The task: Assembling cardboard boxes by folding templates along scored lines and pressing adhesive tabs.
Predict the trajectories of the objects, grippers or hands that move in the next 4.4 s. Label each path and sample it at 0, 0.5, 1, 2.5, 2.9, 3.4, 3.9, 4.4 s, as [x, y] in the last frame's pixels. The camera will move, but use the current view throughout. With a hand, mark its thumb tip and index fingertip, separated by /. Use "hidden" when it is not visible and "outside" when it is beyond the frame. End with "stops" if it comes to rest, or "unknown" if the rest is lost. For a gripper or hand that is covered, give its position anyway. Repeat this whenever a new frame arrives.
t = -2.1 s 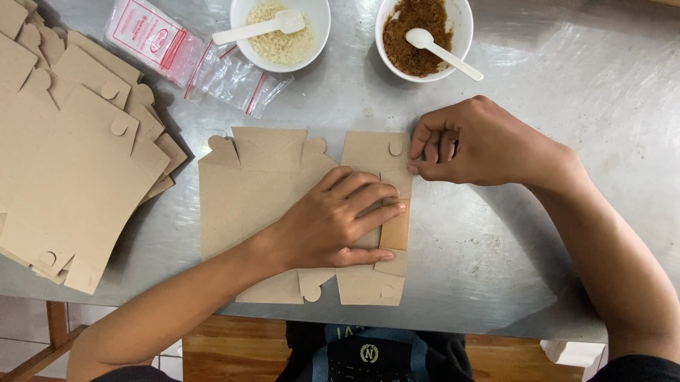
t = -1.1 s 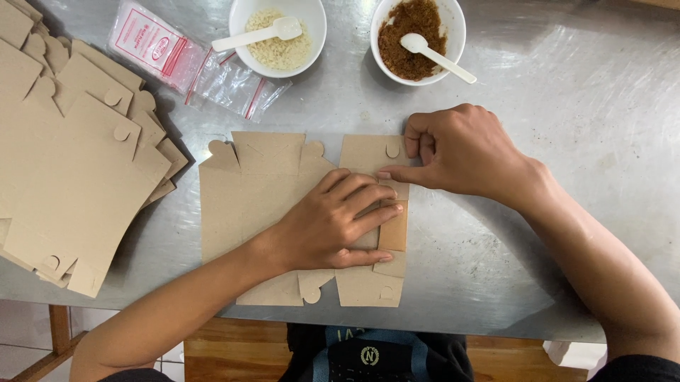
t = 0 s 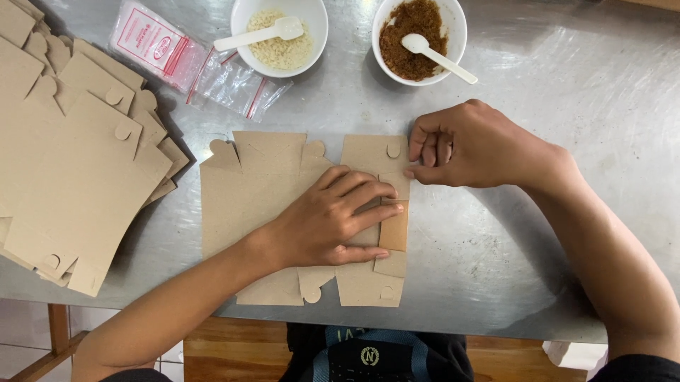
right hand: [413, 175]/[418, 166] [386, 175]/[422, 164] [383, 174]/[422, 163] [383, 179]/[424, 161] [390, 179]/[424, 163] [414, 179]/[416, 166] [389, 179]/[417, 159] [404, 254]/[379, 152]

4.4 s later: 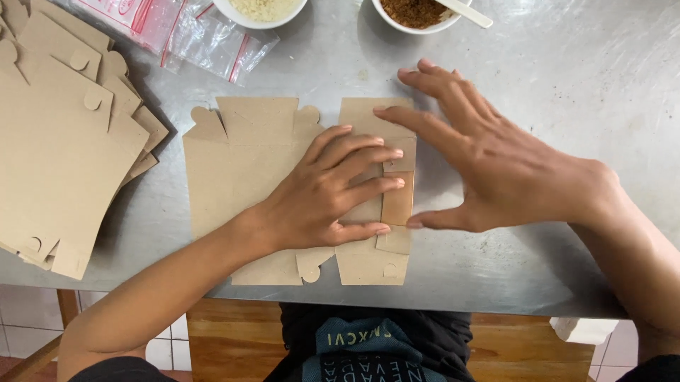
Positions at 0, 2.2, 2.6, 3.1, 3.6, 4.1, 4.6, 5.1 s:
flat brown cardboard box template: [302, 190] [295, 181] [301, 174] [307, 169] [305, 178] [300, 185] stops
right hand: [406, 227]/[377, 112] [371, 213]/[380, 77] [373, 208]/[384, 72] [377, 206]/[391, 69] [376, 210]/[387, 76] [380, 227]/[389, 100] [414, 221]/[380, 124] [389, 252]/[375, 127]

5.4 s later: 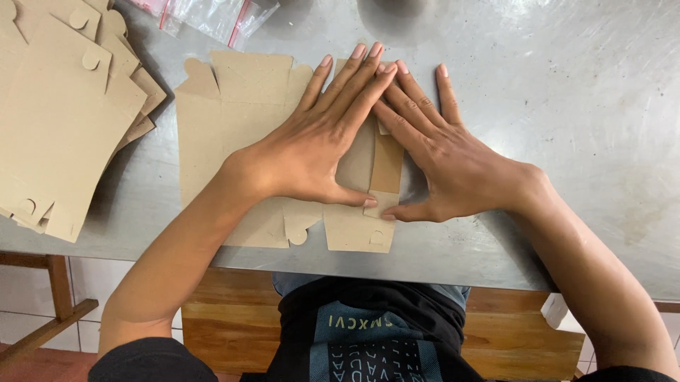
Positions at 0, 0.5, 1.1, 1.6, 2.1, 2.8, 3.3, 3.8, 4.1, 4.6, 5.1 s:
flat brown cardboard box template: [294, 155] [295, 157] [295, 157] [296, 158] [295, 158] [296, 159] [294, 158] [293, 165] [296, 177] [297, 173] [327, 167]
left hand: [380, 209]/[394, 69] [382, 200]/[381, 56] [379, 205]/[382, 55] [378, 203]/[382, 57] [379, 203]/[382, 58] [379, 205]/[385, 58] [378, 204]/[383, 59] [377, 200]/[382, 54] [404, 185]/[371, 67] [424, 240]/[405, 179] [409, 254]/[437, 192]
right hand: [378, 218]/[368, 92] [356, 208]/[368, 88] [377, 227]/[366, 89] [374, 215]/[366, 89] [360, 207]/[370, 87] [384, 219]/[372, 90] [373, 220]/[370, 92] [400, 172]/[384, 104] [426, 127]/[404, 110] [436, 93]/[437, 73] [452, 107]/[437, 106]

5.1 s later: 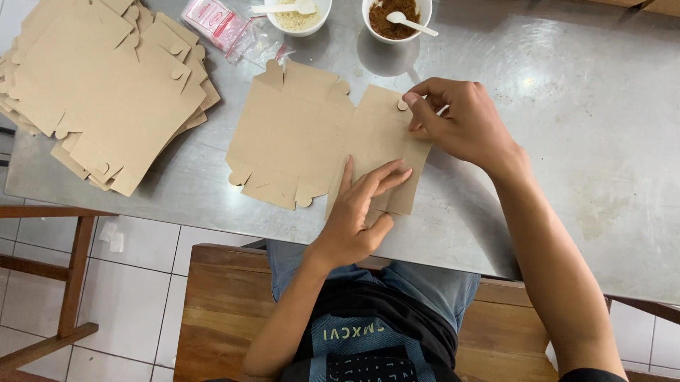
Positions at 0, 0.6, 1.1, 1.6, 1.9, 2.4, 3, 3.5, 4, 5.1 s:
left hand: [386, 220]/[405, 165] [402, 208]/[406, 161] [419, 223]/[413, 191] [405, 229]/[397, 197] [358, 208]/[369, 191] [377, 150]/[366, 131] [380, 161]/[378, 95] [377, 164]/[381, 85] [381, 161]/[385, 89] [385, 155]/[392, 95]
right hand: [413, 104]/[405, 107] [409, 121]/[406, 90] [396, 130]/[406, 97] [404, 129]/[403, 115] [398, 170]/[399, 156] [395, 169]/[392, 164] [387, 144]/[395, 137] [384, 150]/[390, 137] [396, 172]/[391, 145] [380, 141]/[386, 134]

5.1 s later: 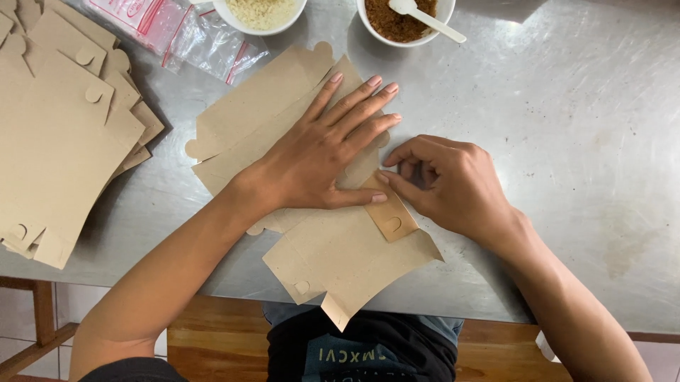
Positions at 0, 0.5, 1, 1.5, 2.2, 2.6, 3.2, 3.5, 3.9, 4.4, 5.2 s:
left hand: [390, 198]/[398, 116] [390, 198]/[399, 118] [389, 198]/[400, 115] [390, 200]/[399, 116] [389, 200]/[399, 117] [390, 198]/[399, 118] [389, 199]/[399, 116] [389, 199]/[399, 116] [388, 198]/[399, 118] [312, 232]/[303, 174] [299, 318]/[265, 263]
right hand: [383, 177]/[389, 166] [381, 175]/[390, 166] [406, 211]/[386, 179] [415, 219]/[383, 177] [379, 174]/[389, 171] [377, 171]/[397, 173] [407, 218]/[401, 180] [414, 228]/[400, 178] [392, 199]/[404, 178] [388, 185]/[391, 179] [352, 218]/[359, 224]

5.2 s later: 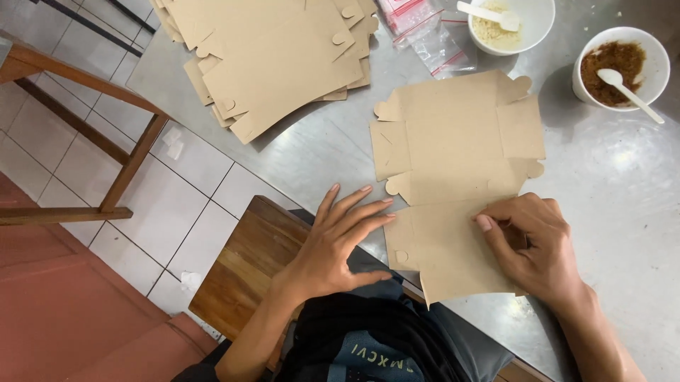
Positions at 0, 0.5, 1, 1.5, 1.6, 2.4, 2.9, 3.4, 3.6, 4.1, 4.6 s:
left hand: [395, 277]/[394, 217] [399, 277]/[398, 220] [400, 279]/[397, 216] [423, 266]/[425, 213] [421, 254]/[429, 214] [434, 233]/[437, 175] [425, 227]/[442, 170] [420, 212]/[442, 173] [422, 223]/[443, 168] [427, 263]/[446, 160] [422, 214]/[445, 166]
right hand: [481, 220]/[483, 228] [466, 222]/[470, 226] [468, 224]/[469, 227] [465, 226]/[467, 221] [468, 226]/[462, 213] [460, 248]/[432, 231] [454, 252]/[427, 235] [450, 251]/[428, 234] stops

